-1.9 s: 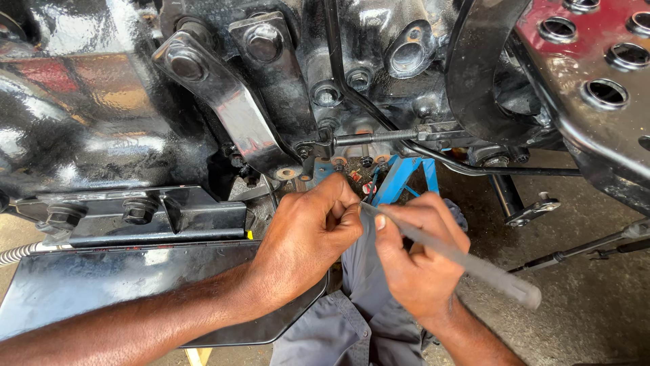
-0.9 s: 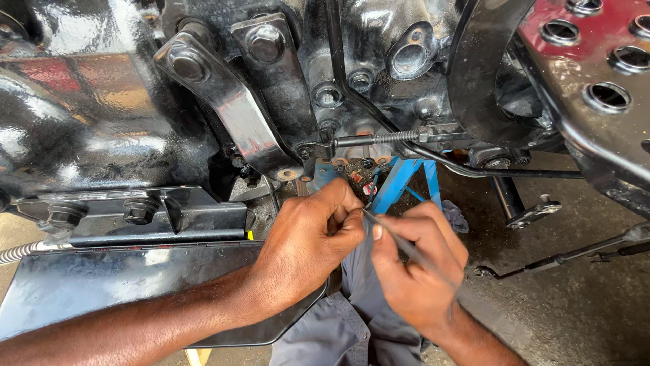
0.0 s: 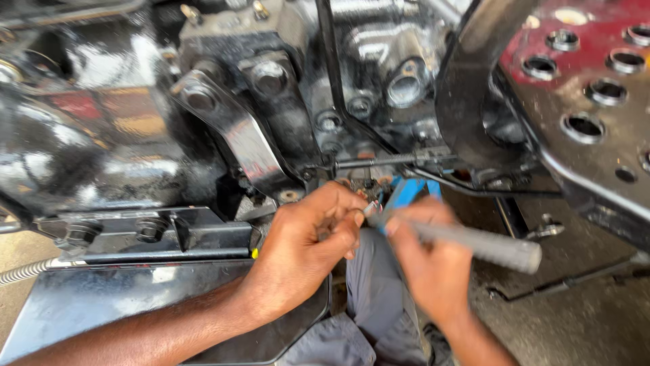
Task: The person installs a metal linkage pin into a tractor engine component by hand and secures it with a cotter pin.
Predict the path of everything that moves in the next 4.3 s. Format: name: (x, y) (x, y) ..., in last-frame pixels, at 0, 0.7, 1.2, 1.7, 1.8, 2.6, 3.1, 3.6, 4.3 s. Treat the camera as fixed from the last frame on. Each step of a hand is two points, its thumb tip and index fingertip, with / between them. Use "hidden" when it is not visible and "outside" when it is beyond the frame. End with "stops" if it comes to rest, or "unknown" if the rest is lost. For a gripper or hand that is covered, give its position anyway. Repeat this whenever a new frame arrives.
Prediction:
wide steel hacksaw blade: (455, 237) (201, 333) (218, 319) stops
thin metal cotter pin: (368, 209) (71, 268) (269, 240) (368, 226) (376, 224) (318, 167) (315, 170) hidden hidden
left hand: (355, 220)/(364, 211) (128, 232)/(130, 199) (355, 216)/(345, 217) (360, 209)/(355, 235) (358, 208)/(347, 235) (261, 174)/(275, 168) (299, 179)/(304, 170) (304, 183)/(302, 176) (304, 183)/(301, 175)
right hand: (394, 220)/(400, 218) (228, 319)/(209, 311) (353, 229)/(352, 215) (368, 227)/(384, 216) (377, 225)/(389, 213) (329, 168)/(329, 160) (327, 171)/(328, 168) (317, 173)/(312, 165) (330, 182)/(316, 168)

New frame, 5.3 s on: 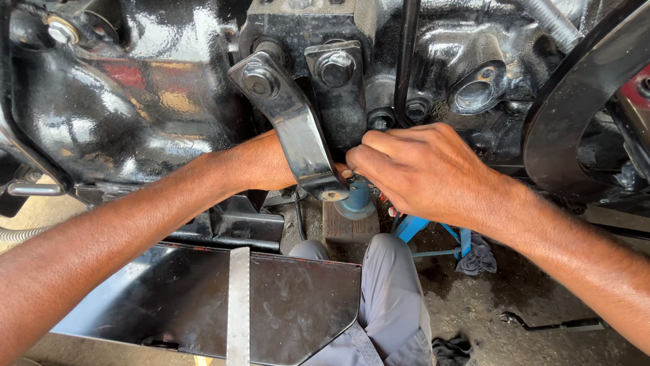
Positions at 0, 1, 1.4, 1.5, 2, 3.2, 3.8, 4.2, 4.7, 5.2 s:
thin metal cotter pin: hidden (357, 172) (355, 173) (354, 174) hidden hidden hidden hidden (361, 164) (397, 177)
left hand: (343, 176)/(335, 172) (349, 179)/(334, 182) (348, 178)/(329, 186) (347, 178)/(329, 183) (345, 174)/(341, 175) (335, 174)/(330, 175) (324, 169)/(328, 161) (324, 165)/(316, 159) (328, 172)/(328, 158) (358, 227)/(375, 185)
right hand: (363, 177)/(363, 163) (368, 178)/(364, 169) (363, 171)/(361, 165) (363, 171)/(362, 165) (362, 171)/(364, 168) (368, 173)/(366, 178) (357, 166)/(355, 163) (357, 169)/(358, 167) (376, 164)/(374, 162) (423, 179)/(411, 180)

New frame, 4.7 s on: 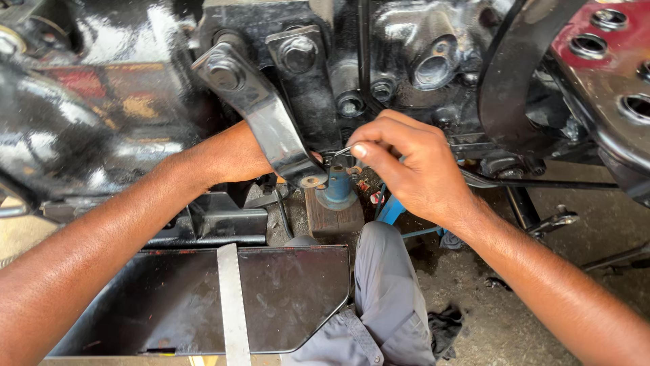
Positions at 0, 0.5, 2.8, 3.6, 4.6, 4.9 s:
thin metal cotter pin: (343, 150) (378, 158) hidden (222, 234) (236, 236) hidden
steel T-handle socket wrench: hidden hidden hidden (410, 233) (390, 220) (389, 220)
left hand: (313, 163)/(312, 150) (344, 202)/(356, 162) unknown
right hand: (358, 149)/(356, 147) (401, 157)/(391, 160) (458, 298)/(455, 282) (434, 274)/(429, 250) (429, 246)/(430, 226) (428, 245)/(429, 224)

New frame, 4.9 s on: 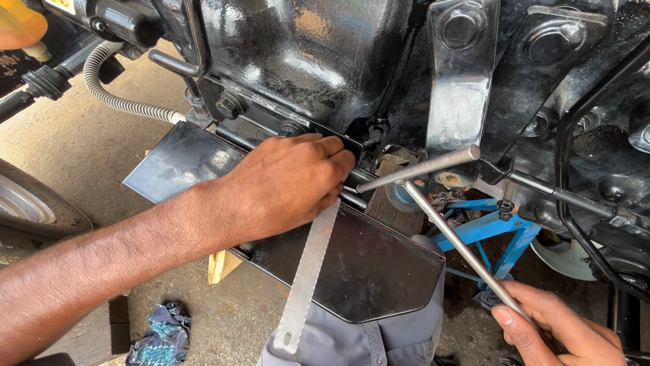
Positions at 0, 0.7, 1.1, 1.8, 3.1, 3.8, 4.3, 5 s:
steel T-handle socket wrench: (469, 256) (469, 248) (460, 237) (463, 230) (496, 223) (470, 226) (479, 231) (480, 230)
left hand: (333, 190)/(335, 171) (336, 186)/(346, 166) (340, 188)/(341, 172) (336, 180)/(342, 167) (344, 187)/(343, 174) (343, 191)/(346, 178) (341, 194)/(339, 181) (338, 195)/(339, 178)
right hand: (501, 306)/(510, 286) (508, 306)/(509, 271) (510, 295)/(508, 261) (523, 287)/(517, 247) (546, 293)/(536, 250) (537, 290)/(533, 253) (544, 290)/(531, 251) (547, 294)/(533, 253)

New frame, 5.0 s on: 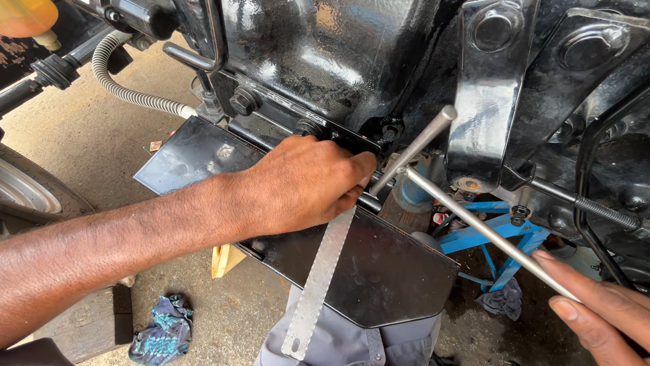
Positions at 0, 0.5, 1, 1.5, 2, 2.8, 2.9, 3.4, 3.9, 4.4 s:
left hand: (351, 192)/(353, 175) (353, 193)/(354, 179) (352, 189)/(354, 176) (350, 190)/(354, 177) (351, 187)/(355, 176) (351, 185)/(358, 176) (352, 186)/(358, 176) (355, 189)/(364, 172) (350, 188)/(375, 165) (355, 181)/(367, 167)

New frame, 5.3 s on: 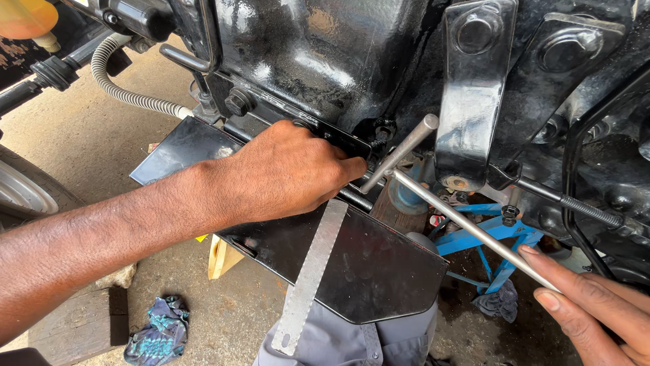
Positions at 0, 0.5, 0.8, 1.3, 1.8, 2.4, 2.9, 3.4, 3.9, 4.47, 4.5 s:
thin metal cotter pin: hidden hidden hidden hidden hidden hidden (352, 188) (141, 67) (312, 172) (439, 225) (443, 226)
steel T-handle socket wrench: (477, 232) (475, 227) (491, 224) (476, 228) (469, 228) (473, 223) (475, 226) (290, 208) (301, 192) (302, 182) (302, 182)
left hand: (332, 181)/(354, 163) (336, 181)/(351, 167) (327, 182)/(338, 171) (332, 181)/(336, 161) (334, 187)/(342, 164) (335, 190)/(346, 165) (333, 185)/(346, 162) (141, 88)/(130, 76) (273, 179)/(275, 166) (418, 224)/(423, 210) (423, 229)/(427, 214)
right hand: (543, 290)/(535, 250) (537, 286)/(531, 246) (548, 289)/(544, 253) (541, 289)/(533, 248) (538, 284)/(531, 246) (539, 279)/(533, 243) (529, 286)/(521, 246) (365, 254)/(352, 218) (325, 209)/(337, 196) (529, 230)/(521, 223) (538, 236)/(530, 227)

